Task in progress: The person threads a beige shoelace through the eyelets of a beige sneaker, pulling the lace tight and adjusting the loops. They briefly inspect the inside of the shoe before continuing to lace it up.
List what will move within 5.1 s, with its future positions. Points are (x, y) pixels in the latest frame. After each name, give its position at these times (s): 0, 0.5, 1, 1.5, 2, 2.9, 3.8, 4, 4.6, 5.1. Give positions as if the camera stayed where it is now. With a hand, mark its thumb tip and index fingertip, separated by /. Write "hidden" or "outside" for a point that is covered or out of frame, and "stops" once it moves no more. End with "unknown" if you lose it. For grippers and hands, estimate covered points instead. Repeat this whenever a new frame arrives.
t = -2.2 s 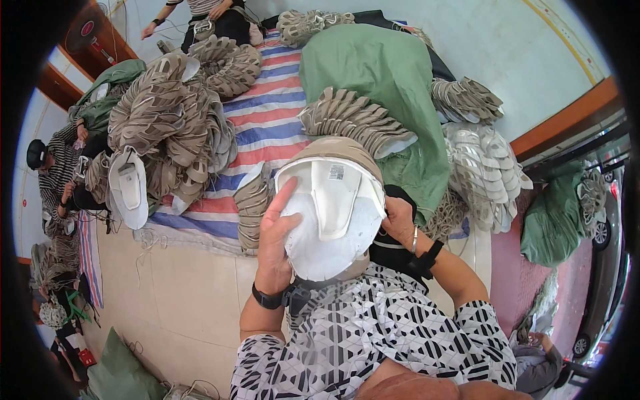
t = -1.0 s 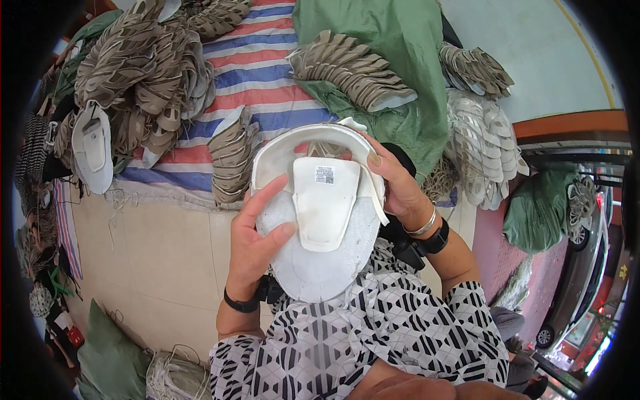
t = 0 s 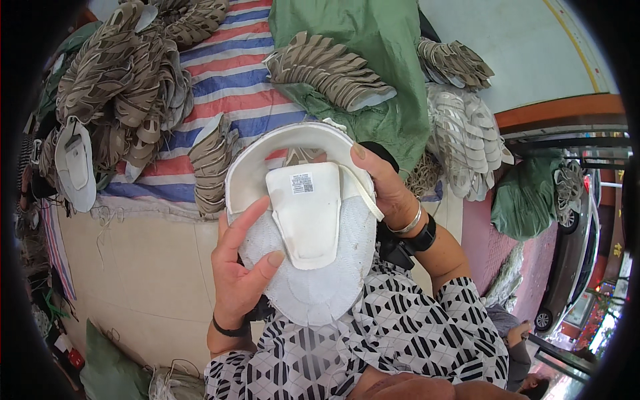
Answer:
beige shoe upper with white lining and label: (303, 220) (304, 222) (305, 223) (305, 220) (298, 217) (295, 218) (294, 220) (295, 220) (294, 221) (270, 188)
left hand: (282, 257)/(264, 204) (284, 258)/(268, 208) (281, 262)/(272, 213) (278, 263)/(264, 212) (268, 262)/(249, 207) unknown
right hand: (350, 148)/(318, 142) (352, 150)/(318, 143) (356, 157)/(320, 140) (371, 153)/(328, 132) (359, 139)/(316, 135) (351, 135)/(311, 136) (348, 134)/(310, 141) (349, 134)/(312, 142) (347, 137)/(312, 143) (342, 115)/(309, 106)

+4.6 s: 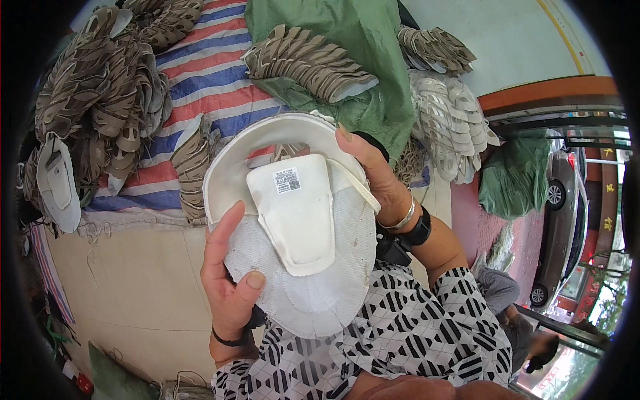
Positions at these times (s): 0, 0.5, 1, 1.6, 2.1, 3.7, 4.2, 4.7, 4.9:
beige shoe upper with white lining and label: (291, 220) (262, 188) (239, 101) (243, 117) stops
beige sneaker upper with white stripes: (288, 151) (288, 151) (288, 151) (331, 185) (336, 191) (338, 185) (333, 182) stops
beige shoelace: hidden hidden (314, 189) (323, 188) (325, 188) (330, 188) (313, 176) (325, 175) (355, 180)
left hand: (262, 278)/(234, 208) (226, 222)/(200, 163) (240, 140)/(228, 118) (305, 190)/(296, 181) (298, 187)/(315, 169) (324, 138)/(321, 146) (152, 114)/(158, 111) (183, 119)/(183, 112) (328, 184)/(355, 185)
right hand: (341, 128)/(303, 136) (337, 105)/(298, 97) (344, 139)/(333, 134) (343, 187)/(339, 177) (342, 186)/(337, 182) (342, 187)/(344, 180) (390, 150)/(383, 157) (421, 159)/(412, 156) (354, 205)/(351, 200)

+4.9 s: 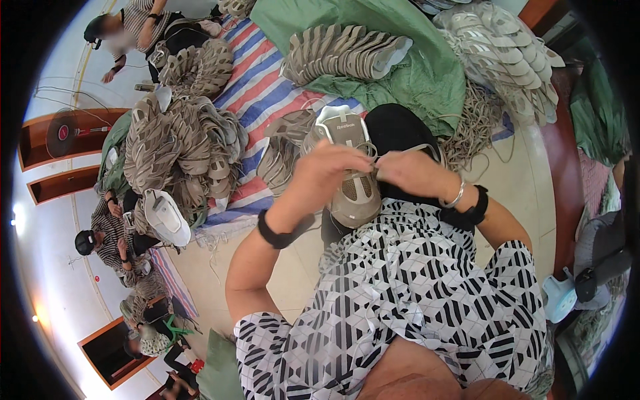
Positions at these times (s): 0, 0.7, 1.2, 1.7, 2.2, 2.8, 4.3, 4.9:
beige shoelace: (365, 161) (366, 166) (365, 161) (370, 163) (361, 159) (352, 158) (347, 164) (346, 163)
left hand: (340, 172)/(362, 166) (349, 175)/(345, 169) (347, 176)/(348, 165) (355, 166)/(356, 164) (335, 181)/(334, 175) (321, 165)/(324, 160) (265, 149)/(262, 141) (207, 183)/(204, 175)
right hand: (386, 181)/(384, 177) (387, 151)/(383, 154) (380, 135)/(379, 150) (378, 126)/(373, 139) (383, 118)/(376, 132) (388, 115)/(380, 126) (382, 165)/(383, 161) (368, 132)/(367, 132)

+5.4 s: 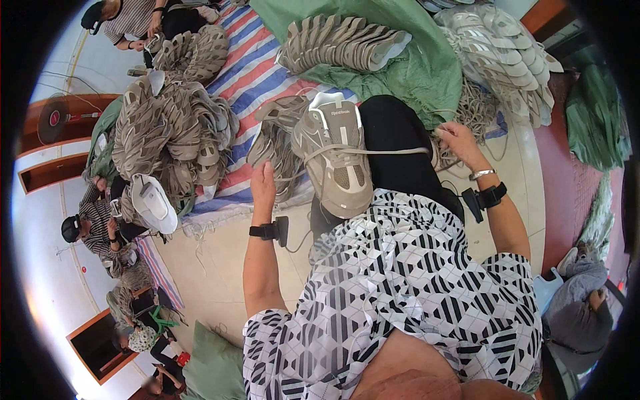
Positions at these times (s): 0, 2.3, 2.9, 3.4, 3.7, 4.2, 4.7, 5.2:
beige shoelace: (340, 151) (341, 158) (336, 155) (339, 150) (341, 146) (366, 145) (344, 145) (341, 141)
left hand: (267, 167)/(267, 158) (327, 154)/(321, 148) (318, 114)/(325, 114) (212, 113)/(217, 108) (221, 138)/(235, 135) (361, 162)/(359, 161) (313, 160)/(315, 156) (319, 131)/(311, 128)
right hand: (439, 133)/(437, 136) (360, 146)/(362, 138) (321, 120)/(330, 138) (474, 37)/(469, 43) (504, 77)/(499, 78) (365, 108)/(368, 121) (368, 102)/(369, 115) (398, 91)/(397, 91)

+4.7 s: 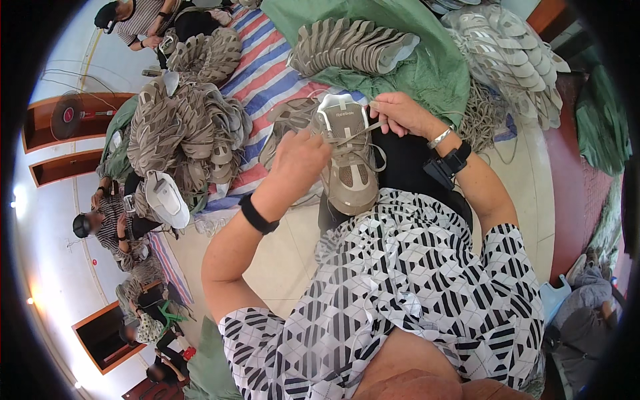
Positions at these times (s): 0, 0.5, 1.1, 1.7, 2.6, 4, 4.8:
left hand: (320, 160)/(322, 156) (327, 132)/(319, 129) (321, 148)/(318, 143) (255, 124)/(254, 123) (275, 154)/(285, 169) (332, 138)/(333, 144) (339, 146)/(333, 140)
right hand: (374, 104)/(375, 116) (404, 93)/(403, 93) (375, 171)/(378, 174) (372, 153)/(368, 149) (439, 116)/(439, 118) (380, 138)/(381, 138) (378, 134)/(377, 131)

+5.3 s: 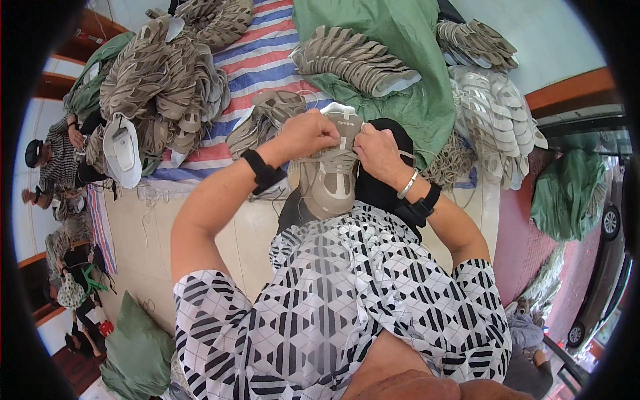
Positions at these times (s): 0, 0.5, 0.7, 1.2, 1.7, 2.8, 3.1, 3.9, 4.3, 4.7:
left hand: (334, 140)/(334, 138) (331, 136)/(332, 129) (327, 132)/(328, 130) (331, 138)/(330, 137) (335, 140)/(339, 136) (332, 129)/(335, 123) (340, 136)/(351, 130) (351, 129)/(353, 118) (331, 135)/(322, 134) (328, 139)/(324, 136)
right hand: (360, 148)/(359, 146) (375, 127)/(370, 125) (369, 135)/(366, 135) (371, 133)/(367, 131) (379, 126)/(374, 122) (355, 119)/(352, 119) (356, 120)/(353, 122) (358, 126)/(358, 127) (353, 141)/(357, 140) (351, 141)/(351, 139)

